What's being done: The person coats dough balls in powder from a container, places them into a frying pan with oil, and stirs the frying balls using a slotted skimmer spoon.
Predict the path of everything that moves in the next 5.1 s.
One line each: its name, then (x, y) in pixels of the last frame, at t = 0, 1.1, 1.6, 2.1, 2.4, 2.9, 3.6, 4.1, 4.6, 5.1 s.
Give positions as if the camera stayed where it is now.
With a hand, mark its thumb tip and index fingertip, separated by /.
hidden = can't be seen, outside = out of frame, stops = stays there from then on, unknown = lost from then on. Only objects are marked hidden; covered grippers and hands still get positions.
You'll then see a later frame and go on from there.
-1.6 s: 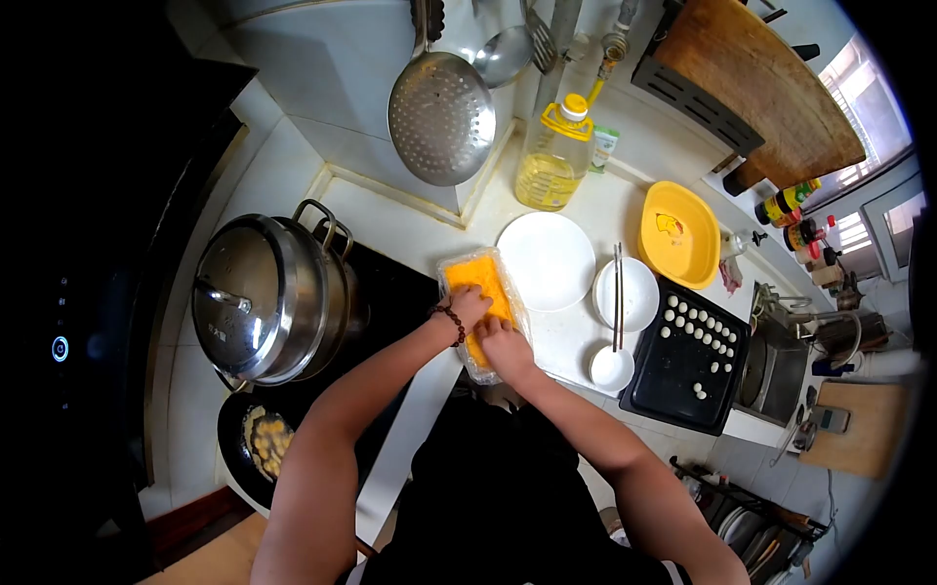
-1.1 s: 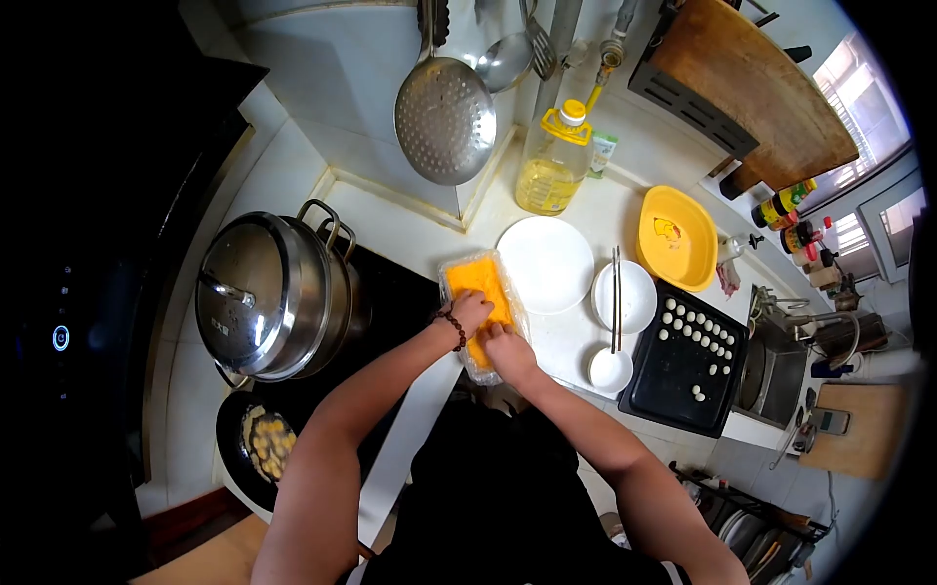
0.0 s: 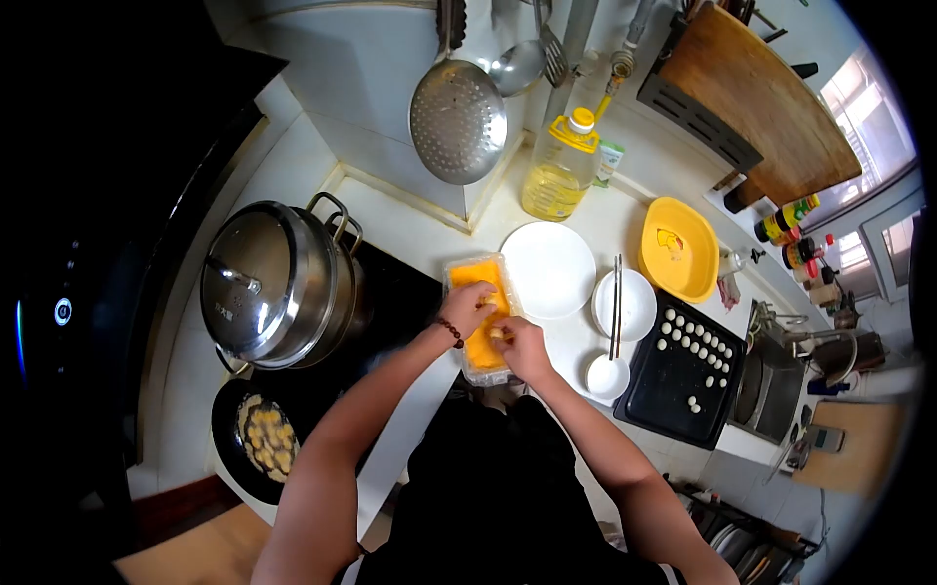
slotted metal skimmer with yellow handle: (457, 118) (457, 118) (457, 118) (457, 118) (457, 118) (457, 118) (457, 118) (457, 118) (459, 115) (441, 134)
yellow coated dough ball: (488, 298) (259, 504) hidden hidden hidden hidden hidden hidden hidden hidden
yellow coated dough ball: (496, 333) (263, 476) hidden hidden hidden hidden hidden hidden hidden hidden
left hand: (491, 308)/(493, 290) (264, 506)/(248, 497) (236, 488)/(229, 483) (388, 497)/(389, 485) (434, 471)/(457, 455) (480, 484)/(471, 462) (585, 498)/(579, 473) (504, 352)/(490, 331) outside outside
right hand: (497, 340)/(497, 324) (268, 476)/(254, 473) (261, 464)/(251, 462) (394, 481)/(388, 474) (456, 480)/(451, 466) (482, 473)/(460, 473) (579, 477)/(550, 477) (636, 224)/(606, 176) outside outside

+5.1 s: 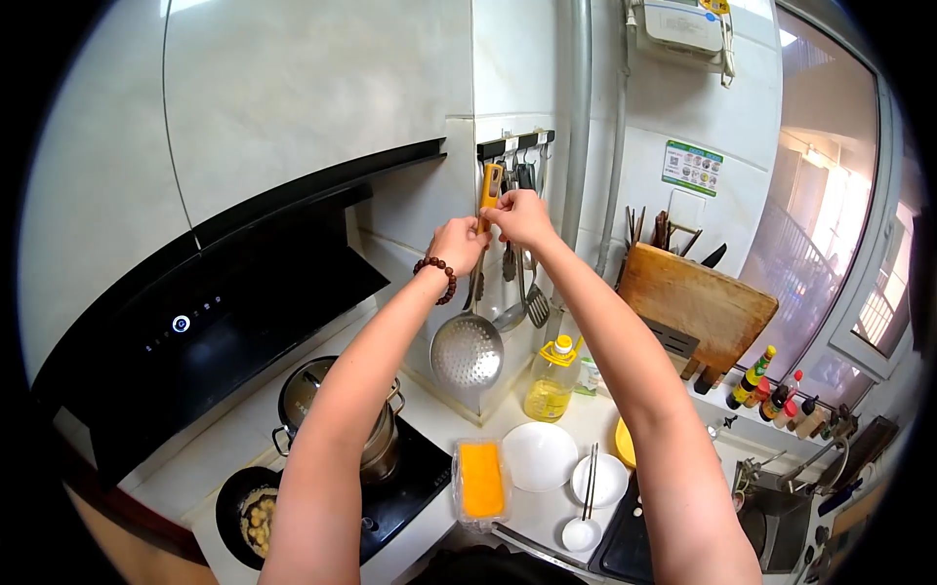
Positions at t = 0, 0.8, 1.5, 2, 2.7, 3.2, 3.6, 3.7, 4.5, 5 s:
slotted metal skimmer with yellow handle: (467, 348) (424, 491) (269, 514) (288, 537) (249, 507) (253, 499) (265, 488) (267, 488) (276, 489) (279, 500)
left hand: (485, 235)/(482, 237) (479, 436)/(470, 415) outside outside outside outside outside outside outside outside
right hand: (485, 212)/(500, 217) (508, 400)/(505, 389) (306, 543)/(295, 530) (289, 553)/(285, 547) (264, 530)/(257, 521) (268, 522)/(259, 512) (283, 519)/(276, 508) (283, 521)/(277, 510) (291, 532)/(294, 522) (295, 543)/(298, 543)

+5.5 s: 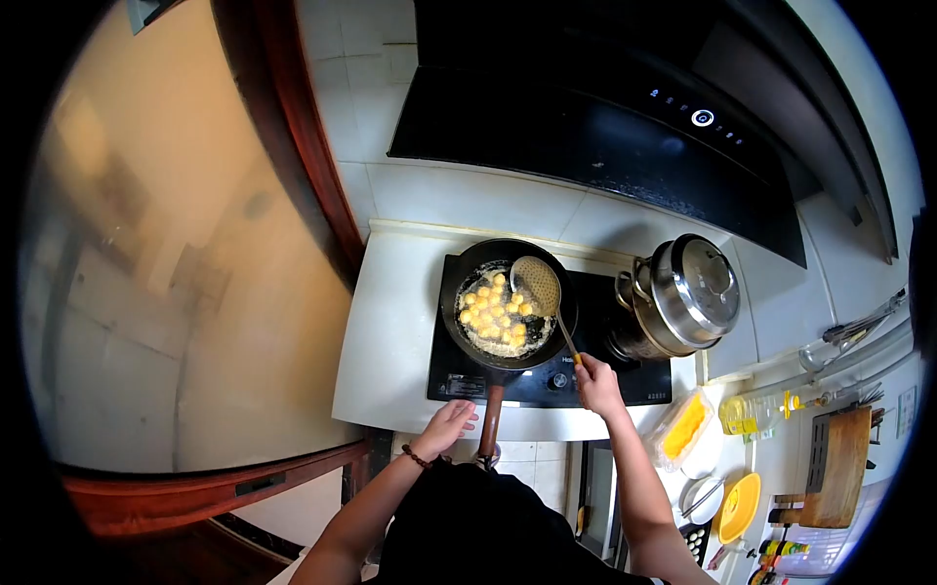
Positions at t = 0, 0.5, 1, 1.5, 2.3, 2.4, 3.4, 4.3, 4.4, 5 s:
slotted metal skimmer with yellow handle: (536, 288) (493, 300) (504, 286) (514, 293) (535, 275) (533, 270) (541, 294) (534, 345) (530, 339) (518, 300)
right hand: (578, 365)/(576, 363) (550, 380)/(543, 375) (556, 370)/(549, 362) (564, 368)/(557, 363) (590, 356)/(589, 334) (585, 348)/(585, 327) (608, 374)/(605, 354) (615, 394)/(605, 379) (610, 393)/(601, 377) (583, 368)/(577, 348)

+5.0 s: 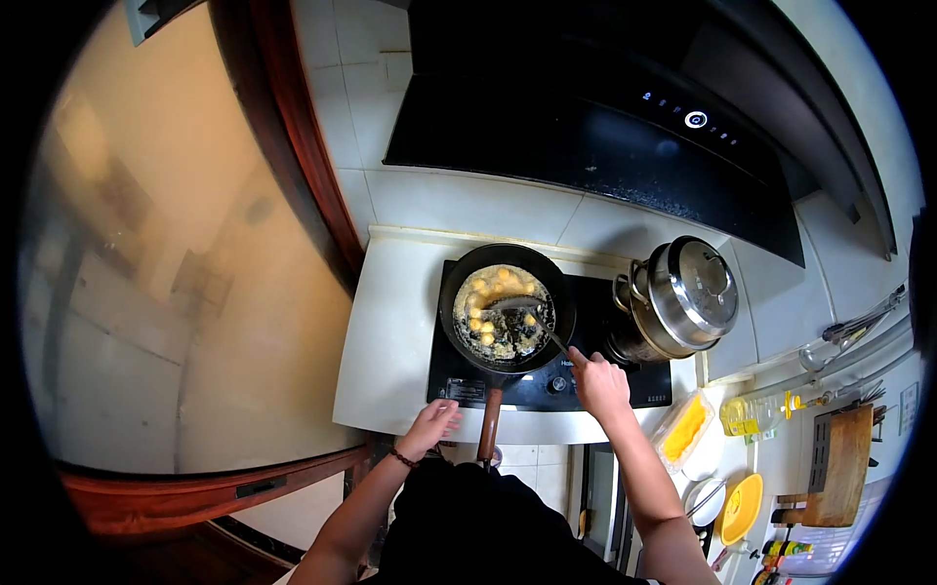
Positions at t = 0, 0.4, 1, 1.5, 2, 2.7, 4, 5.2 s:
slotted metal skimmer with yellow handle: (515, 304) (516, 291) (512, 275) (523, 298) (520, 293) (538, 289) (580, 298) (638, 337)
right hand: (580, 371)/(574, 350) (580, 359)/(574, 337) (571, 338)/(566, 320) (596, 368)/(591, 349) (582, 363)/(579, 344) (582, 373)/(586, 356) (608, 404)/(607, 388) (622, 405)/(619, 389)

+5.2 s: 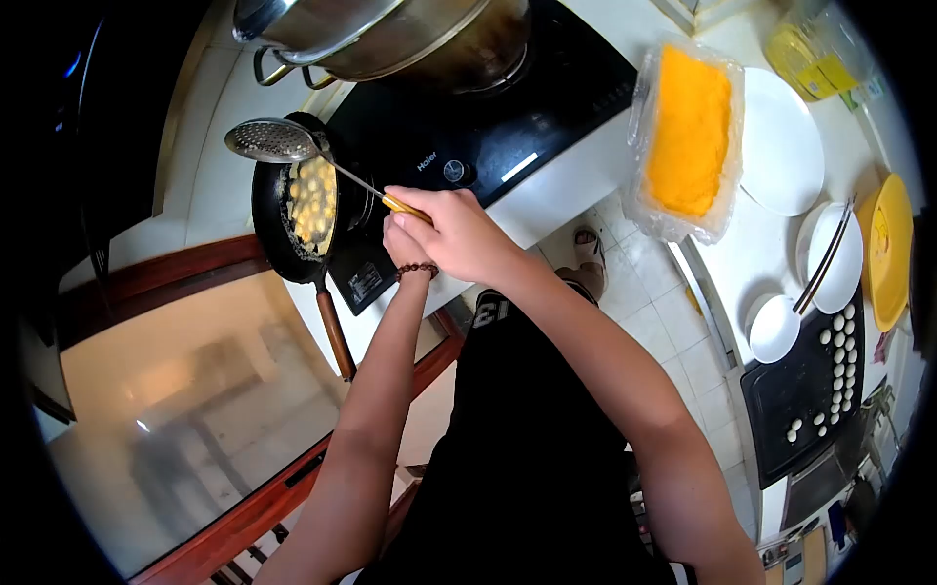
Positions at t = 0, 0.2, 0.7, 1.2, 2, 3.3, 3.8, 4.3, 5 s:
slotted metal skimmer with yellow handle: (275, 142) (288, 134) (315, 149) (306, 149) (317, 137) (299, 140) (231, 168) (228, 186) (256, 211)
left hand: (424, 211)/(412, 210) (423, 209)/(411, 209) (428, 206)/(413, 202) (425, 208)/(410, 201) (430, 210)/(412, 195) (423, 210)/(407, 200) (346, 242)/(342, 225) (266, 291)/(263, 280) (255, 316)/(255, 303)
right hand: (404, 217)/(394, 191) (407, 214)/(396, 186) (410, 218)/(399, 198) (401, 212)/(394, 201) (407, 201)/(397, 179) (396, 200)/(386, 180) (347, 213)/(346, 188) (293, 211)/(300, 184) (304, 256)/(314, 248)

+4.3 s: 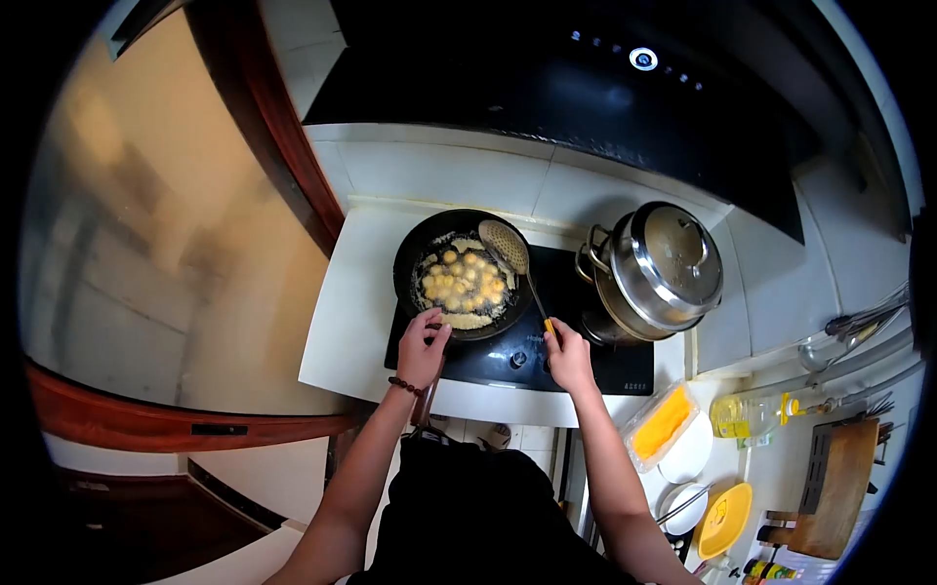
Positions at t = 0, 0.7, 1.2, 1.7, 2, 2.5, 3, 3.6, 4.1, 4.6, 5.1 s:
slotted metal skimmer with yellow handle: (505, 249) (473, 267) (487, 251) (444, 267) (432, 276) (461, 267) (474, 257) (444, 271) (434, 297) (429, 273) (427, 244)
left hand: (447, 327)/(438, 311) (397, 319)/(394, 306) (378, 316)/(375, 302) (367, 315)/(364, 302) (369, 315)/(366, 302) (379, 312)/(378, 300) (379, 316)/(378, 303) (378, 319)/(377, 306) (378, 322)/(376, 308) stops
right hand: (548, 333)/(553, 320) (501, 344)/(497, 340) (502, 338)/(501, 332) (474, 347)/(468, 347) (483, 347)/(473, 348) (497, 345)/(491, 347) (504, 341)/(505, 333) (520, 356)/(525, 335) (521, 372)/(520, 353) (499, 343)/(498, 327) (486, 325)/(486, 304)

